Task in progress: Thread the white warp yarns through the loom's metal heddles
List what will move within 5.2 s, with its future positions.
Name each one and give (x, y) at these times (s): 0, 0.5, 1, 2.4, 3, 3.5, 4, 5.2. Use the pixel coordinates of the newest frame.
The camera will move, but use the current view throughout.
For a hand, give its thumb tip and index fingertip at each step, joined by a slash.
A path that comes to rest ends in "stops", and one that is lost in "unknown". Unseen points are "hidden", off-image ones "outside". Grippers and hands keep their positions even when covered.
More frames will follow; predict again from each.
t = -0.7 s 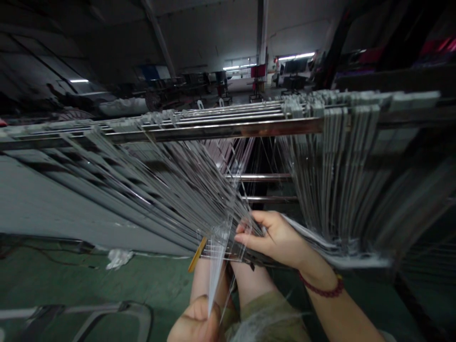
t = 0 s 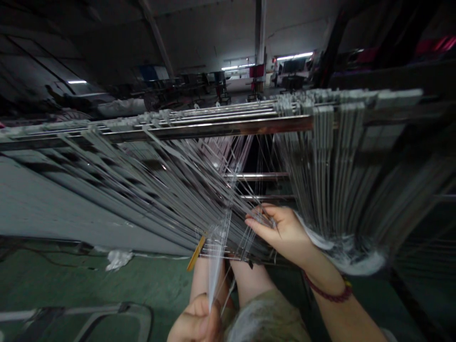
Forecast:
bundle of white warp yarns: (214, 268) (215, 267) (216, 264) (213, 264) (215, 277) (211, 267) stops
tangled bunch of white yarn ends: (346, 255) (343, 253) (360, 256) (359, 258) (372, 262) (375, 264) (380, 270) (346, 264)
left hand: (209, 319)/(201, 341) (208, 319)/(199, 339) (215, 317)/(212, 328) (214, 325)/outside (209, 337)/(228, 279) (210, 315)/outside (201, 296)/(197, 321) (204, 295)/(199, 341)
right hand: (248, 221)/(247, 222) (240, 217)/(240, 215) (256, 214)/(261, 218) (283, 232)/(273, 223) (282, 226)/(283, 203) (280, 226)/(283, 199) (279, 229)/(286, 196) outside

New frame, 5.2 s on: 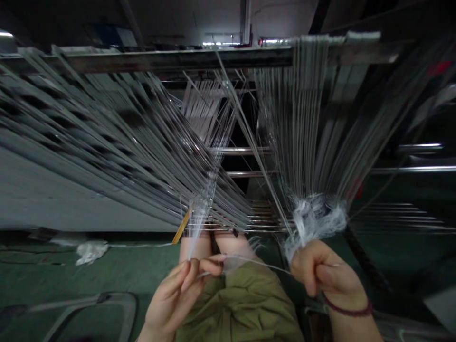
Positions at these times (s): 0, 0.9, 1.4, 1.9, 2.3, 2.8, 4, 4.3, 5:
bundle of white warp yarns: (195, 236) (116, 187) (185, 160) hidden hidden hidden hidden hidden hidden
tangled bunch of white yarn ends: (315, 219) (324, 227) (381, 240) (381, 240) hidden hidden hidden hidden hidden
bunch of flat metal heddles: hidden hidden (206, 99) (288, 94) (289, 93) (289, 94) (285, 102) (286, 98) (285, 98)
left hand: (192, 259)/(189, 294) (139, 150)/(65, 110) (215, 117)/(205, 107) (281, 110)/(278, 97) (289, 111)/(285, 108) (294, 119)/(289, 121) (282, 119)/(282, 123) (281, 118)/(284, 118) (281, 120)/(286, 120)
right hand: (318, 272)/(308, 296) (290, 202)/(317, 157) (277, 155)/(316, 102) (291, 141)/(299, 93) (302, 139)/(297, 92) (303, 150)/(301, 95) (293, 141)/(281, 131) (303, 130)/(286, 130) (298, 132)/(281, 131)

